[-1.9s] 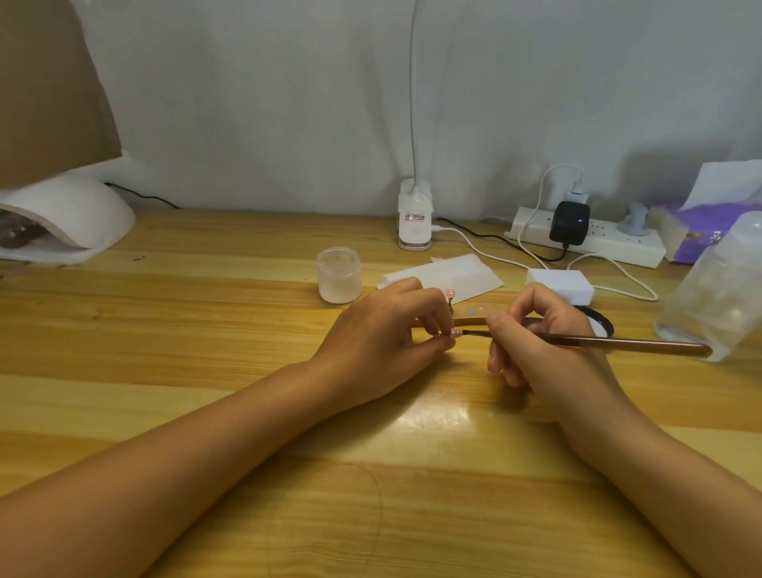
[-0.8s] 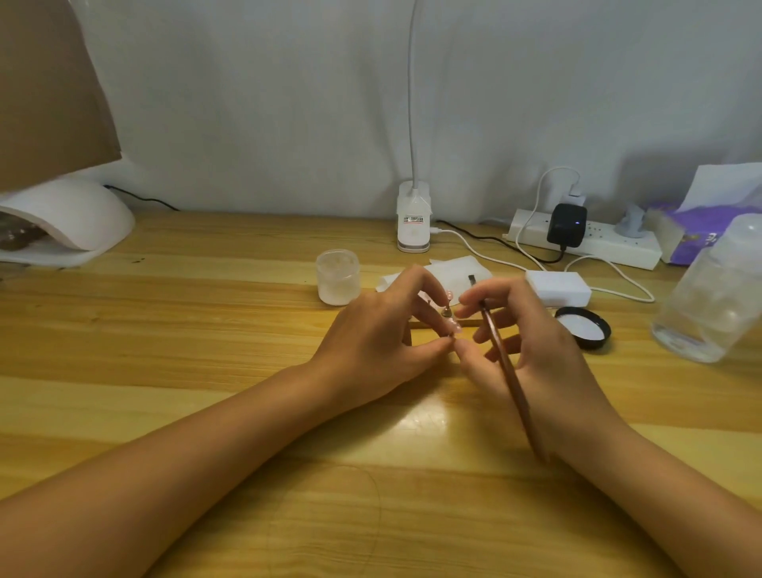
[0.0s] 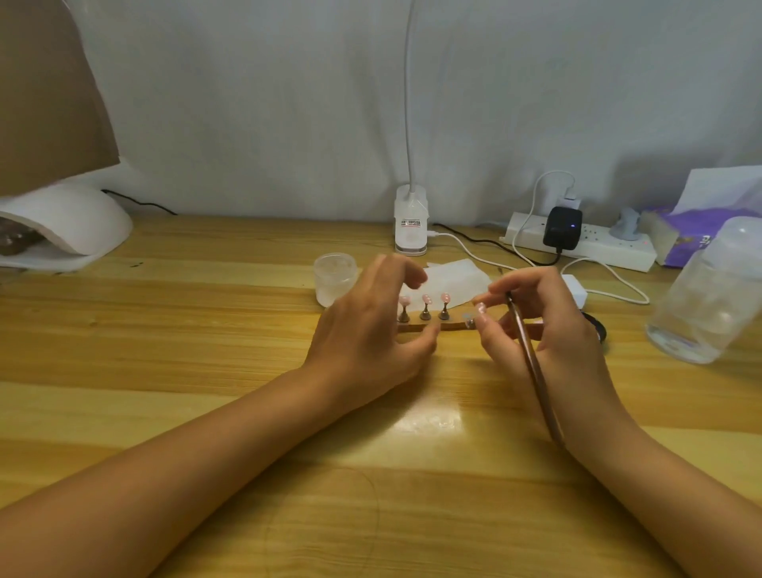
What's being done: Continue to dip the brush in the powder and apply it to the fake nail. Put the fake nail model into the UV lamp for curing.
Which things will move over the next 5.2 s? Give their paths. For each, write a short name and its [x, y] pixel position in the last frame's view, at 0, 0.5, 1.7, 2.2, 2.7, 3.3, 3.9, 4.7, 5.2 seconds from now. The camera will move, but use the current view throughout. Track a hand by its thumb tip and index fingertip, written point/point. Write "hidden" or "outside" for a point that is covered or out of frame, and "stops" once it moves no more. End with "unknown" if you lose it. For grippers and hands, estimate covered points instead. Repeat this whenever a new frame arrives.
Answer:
brown nail brush: [533, 367] [542, 352] hidden [568, 319] [475, 308] [454, 283] stops
pink fake nail on a metal stand: [481, 311] [492, 313] [466, 326] stops
wooden fake nail holder: [443, 324] [446, 324] [454, 349] [434, 353] [416, 360] stops
small frosted jar: [336, 279] [336, 279] [336, 279] [336, 279] [343, 270] [352, 257] [433, 312] [442, 321] [456, 330]
black jar lid: [594, 329] [594, 329] [594, 329] [594, 329] [592, 322] [590, 316] [459, 280] [460, 299] [474, 301]
left hand: [443, 329]/[426, 281] [426, 332]/[420, 297] [445, 336]/[422, 289] [431, 337]/[421, 297] [380, 280]/[353, 243] [377, 276]/[333, 237] [449, 334]/[442, 287] [454, 335]/[452, 300] [474, 362]/[452, 301]
right hand: [471, 316]/[491, 285] [484, 314]/[501, 287] [552, 279]/[557, 275] [542, 279]/[542, 272] [486, 281]/[490, 263] [541, 318]/[583, 288] [464, 302]/[459, 252] [476, 321]/[464, 255] [480, 310]/[477, 293]

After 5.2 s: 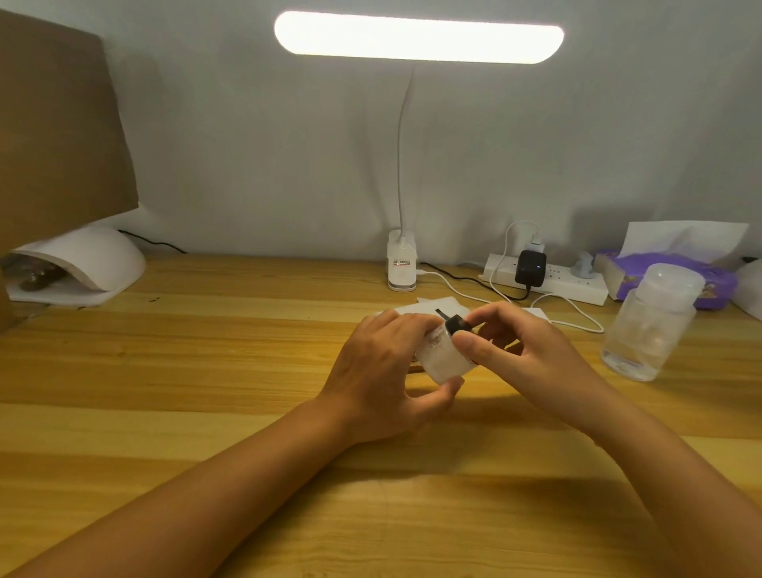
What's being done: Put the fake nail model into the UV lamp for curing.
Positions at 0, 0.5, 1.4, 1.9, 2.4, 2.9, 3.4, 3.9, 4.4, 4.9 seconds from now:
pink fake nail on a metal stand: [453, 349] [453, 349] [453, 349] [453, 349] [453, 349] [453, 349] [451, 328] [439, 306] [454, 308] outside
wooden fake nail holder: [417, 368] [417, 368] [417, 368] [417, 368] [417, 368] [434, 360] [436, 343] [431, 327] [441, 331] outside
small frosted jar: [445, 354] [453, 361] [452, 361] [458, 363] [451, 357] [539, 346] [523, 345] [530, 346] stops
black jar lid: [460, 328] [481, 345] [472, 336] [485, 364] [524, 344] [557, 326] [531, 324] stops
left hand: [460, 380]/[441, 331] [470, 386]/[452, 337] [470, 379]/[452, 337] [472, 386]/[452, 326] [466, 376]/[447, 317] [424, 361]/[408, 324] [422, 353]/[421, 324] [438, 352]/[426, 313] [442, 352]/[433, 308] [715, 325]/[654, 325]
right hand: [463, 336]/[461, 324] [467, 336]/[461, 339] [465, 341]/[465, 328] [470, 313]/[464, 347] [468, 321]/[456, 336] [528, 318]/[563, 315] [518, 315]/[544, 295] [407, 384]/[461, 300] [421, 374]/[483, 293] [665, 397]/outside

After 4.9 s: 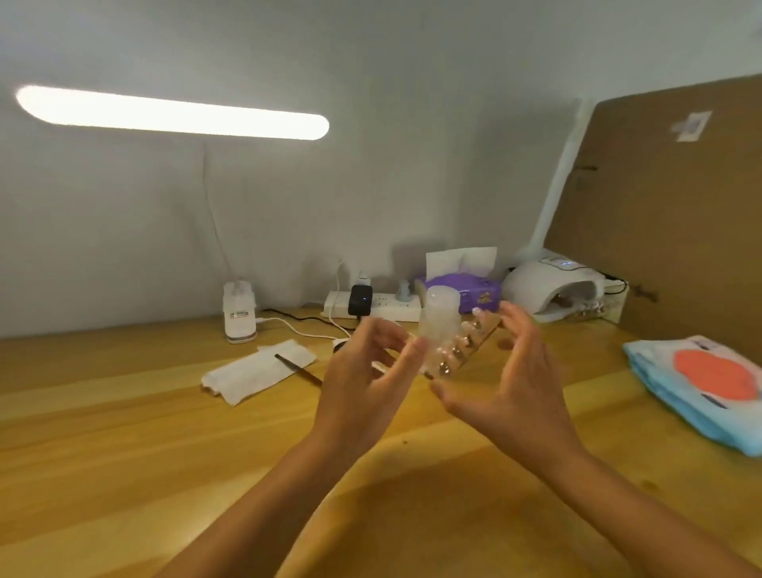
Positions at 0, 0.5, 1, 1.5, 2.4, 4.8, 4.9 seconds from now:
wooden fake nail holder: [462, 346] [577, 316] [554, 309] [565, 304] [571, 296] [581, 295] [581, 295]
left hand: [432, 333]/[415, 338] [543, 352]/[531, 369] [540, 336]/[529, 348] [540, 343]/[528, 351] stops
right hand: [429, 391]/[500, 302] [539, 333]/[593, 313] [541, 330]/[568, 309] [571, 323]/[581, 311] [545, 273]/[556, 260] [571, 317]/[585, 322] [573, 313]/[595, 319]

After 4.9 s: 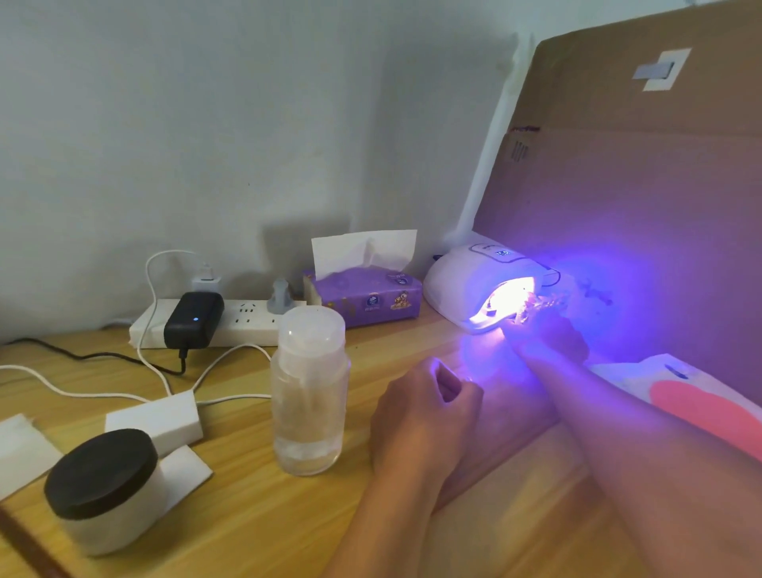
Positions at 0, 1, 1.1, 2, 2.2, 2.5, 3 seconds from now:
right hand: [510, 319]/[535, 326] [488, 332]/[516, 341] [496, 331]/[517, 342] [506, 321]/[525, 339] [510, 322]/[521, 332] [514, 320]/[520, 323] [502, 327]/[514, 330]

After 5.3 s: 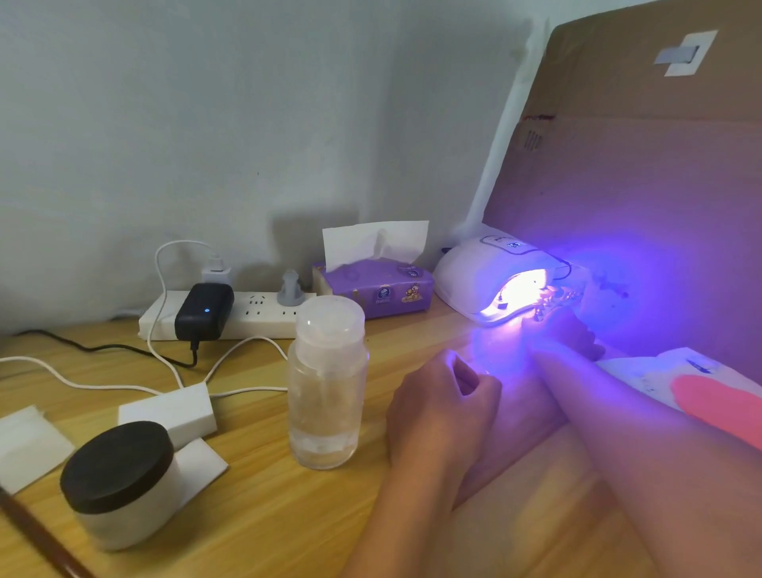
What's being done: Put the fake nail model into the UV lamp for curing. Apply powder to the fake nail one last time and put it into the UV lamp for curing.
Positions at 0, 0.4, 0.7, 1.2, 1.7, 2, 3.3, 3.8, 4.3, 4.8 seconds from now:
brown nail brush: [36, 532] [36, 532] [36, 532] [36, 532] [36, 532] [36, 532] [36, 532] [36, 532] [7, 520] [127, 487]
left hand: [485, 372]/[474, 386] [482, 370]/[470, 384] [483, 372]/[471, 383] [504, 395]/[480, 425] outside unknown

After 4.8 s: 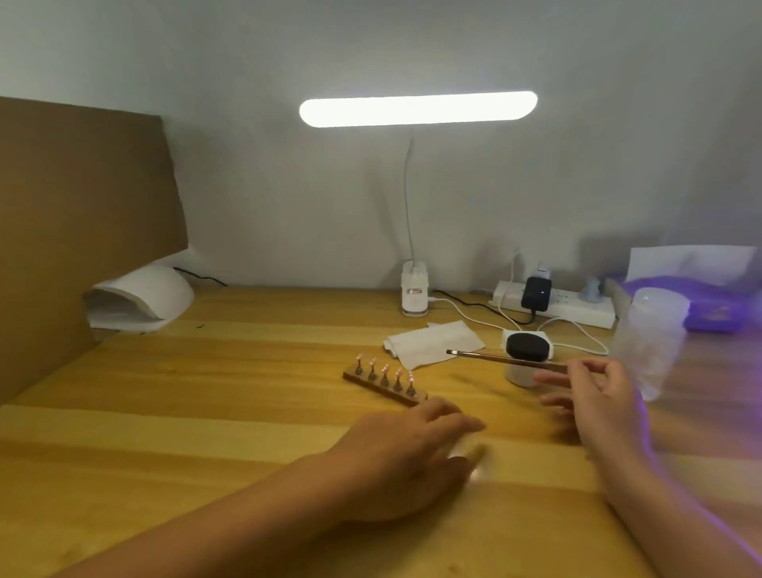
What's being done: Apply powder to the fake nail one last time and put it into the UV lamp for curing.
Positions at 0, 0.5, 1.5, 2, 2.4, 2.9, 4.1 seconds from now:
brown nail brush: [524, 362] [522, 340] [530, 343] [534, 341] [572, 329] [581, 327] [492, 329]
wooden fake nail holder: [386, 386] [392, 390] [476, 400] [464, 405] [458, 393] [461, 381] [437, 376]
small frosted jar: [525, 368] [525, 368] [525, 368] [525, 368] [525, 368] [525, 368] [462, 367]
black jar lid: [527, 346] [527, 346] [527, 346] [527, 346] [527, 346] [527, 346] [480, 352]
left hand: [477, 457]/[497, 417] [378, 384]/[371, 353] [432, 401]/[426, 361] [433, 405]/[437, 387] [433, 396]/[429, 381] [438, 382]/[434, 357] [477, 396]/[457, 342]
right hand: [574, 355]/[569, 359] [551, 342]/[549, 344] [478, 413]/[522, 394] [495, 410]/[520, 387] [526, 386]/[553, 377] [564, 339]/[543, 331] [486, 349]/[478, 353]

